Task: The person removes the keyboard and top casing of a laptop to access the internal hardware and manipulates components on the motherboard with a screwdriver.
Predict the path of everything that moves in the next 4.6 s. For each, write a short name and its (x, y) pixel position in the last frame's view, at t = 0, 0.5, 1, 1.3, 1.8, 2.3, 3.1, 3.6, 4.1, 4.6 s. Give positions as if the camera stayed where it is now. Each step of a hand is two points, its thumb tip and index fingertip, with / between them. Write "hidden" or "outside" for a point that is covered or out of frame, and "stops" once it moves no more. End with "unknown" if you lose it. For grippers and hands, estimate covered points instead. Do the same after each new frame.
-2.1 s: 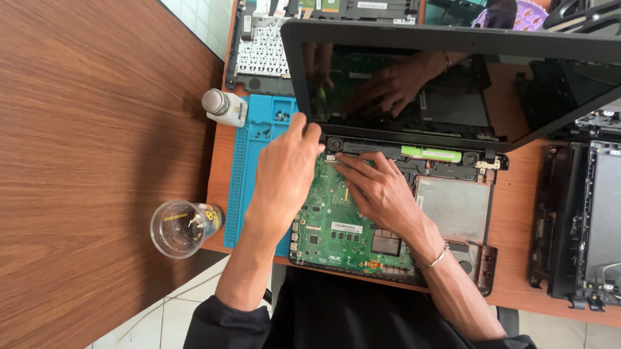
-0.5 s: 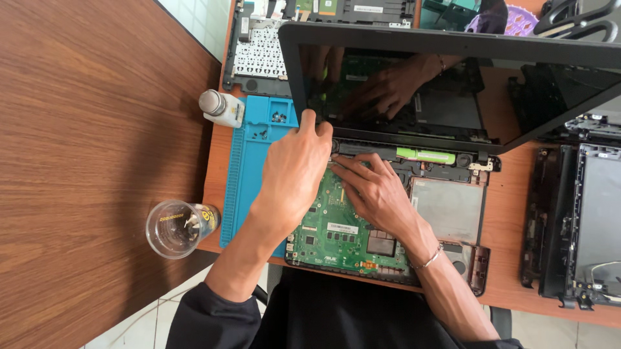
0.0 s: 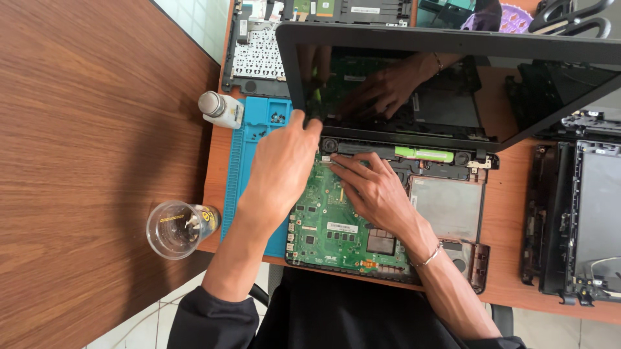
green-handled screwdriver: hidden hidden hidden hidden hidden hidden (292, 158) (285, 151) (271, 158) (272, 157)
left hand: (310, 144)/(306, 134) (318, 141)/(304, 141) (307, 149)/(301, 143) (309, 148)/(301, 141) (311, 149)/(304, 139) (302, 151)/(303, 142) (292, 160)/(279, 163) (273, 157)/(276, 163) (261, 165)/(284, 159) (263, 162)/(285, 157)
right hand: (345, 188)/(331, 164) (345, 188)/(332, 165) (346, 186)/(332, 165) (345, 187)/(332, 165) (345, 185)/(332, 165) (345, 186)/(332, 166) (344, 186)/(332, 167) (371, 173)/(372, 160) (456, 180)/(514, 153) (464, 185)/(513, 158)

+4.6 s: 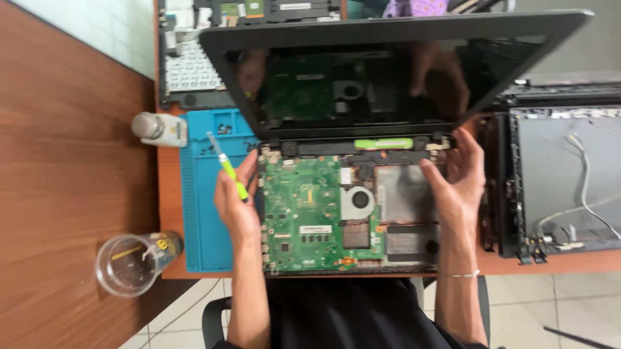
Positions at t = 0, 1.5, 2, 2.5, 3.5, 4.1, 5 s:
green-handled screwdriver: (228, 168) (251, 187) (248, 181) stops
left hand: (219, 174)/(241, 165) (251, 191)/(246, 189) (247, 185)/(243, 182) stops
right hand: (421, 162)/(460, 129) (307, 176)/(306, 161) (283, 158)/(287, 154) (285, 156)/(289, 148) (286, 155)/(289, 150) (287, 151)/(289, 148) (283, 152)/(279, 143)

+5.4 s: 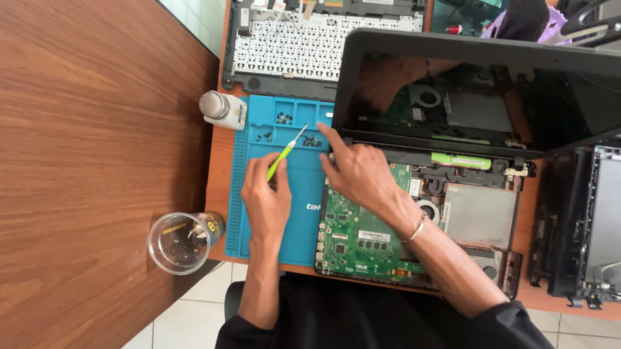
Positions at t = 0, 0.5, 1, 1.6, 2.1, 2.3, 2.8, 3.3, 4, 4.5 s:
green-handled screwdriver: (286, 151) (287, 149) (274, 152) (270, 152) (272, 145) (268, 131) (282, 113) (279, 114) (288, 119) (283, 120)
left hand: (283, 162)/(280, 154) (284, 159)/(281, 151) (273, 161)/(268, 155) (268, 160)/(265, 156) (277, 146)/(269, 141) (278, 130)/(269, 125) (292, 111)/(283, 110) (290, 112)/(283, 109) (295, 117)/(289, 112) (293, 118)/(288, 111)
right hand: (323, 159)/(323, 124) (322, 153)/(313, 118) (321, 152)/(313, 116) (315, 149)/(302, 117) (321, 151)/(316, 112) (322, 152)/(315, 112) stops

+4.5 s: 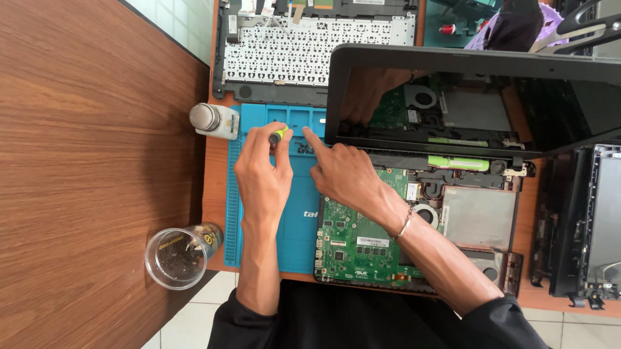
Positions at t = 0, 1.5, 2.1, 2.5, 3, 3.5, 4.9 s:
green-handled screwdriver: (278, 136) (282, 130) (279, 139) (273, 189) (315, 174) (322, 170) (352, 173)
left hand: (289, 133)/(283, 126) (291, 131)/(284, 122) (286, 139)/(281, 129) (279, 183)/(273, 183) (315, 173)/(311, 167) (326, 167)/(322, 163) (360, 177)/(350, 167)
right hand: (318, 168)/(311, 127) (319, 170)/(311, 128) (326, 174)/(321, 134) (357, 190)/(355, 167) (357, 198)/(357, 168) stops

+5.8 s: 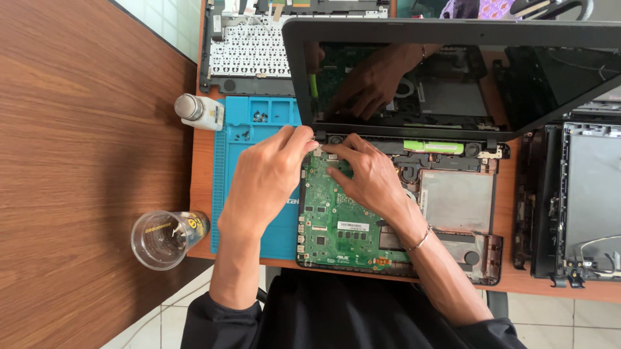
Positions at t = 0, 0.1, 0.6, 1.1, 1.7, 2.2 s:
left hand: (314, 147)/(303, 142) (318, 147)/(302, 146) (305, 138)/(294, 135) (313, 142)/(301, 145) (313, 147)/(308, 140) (317, 149)/(303, 148)

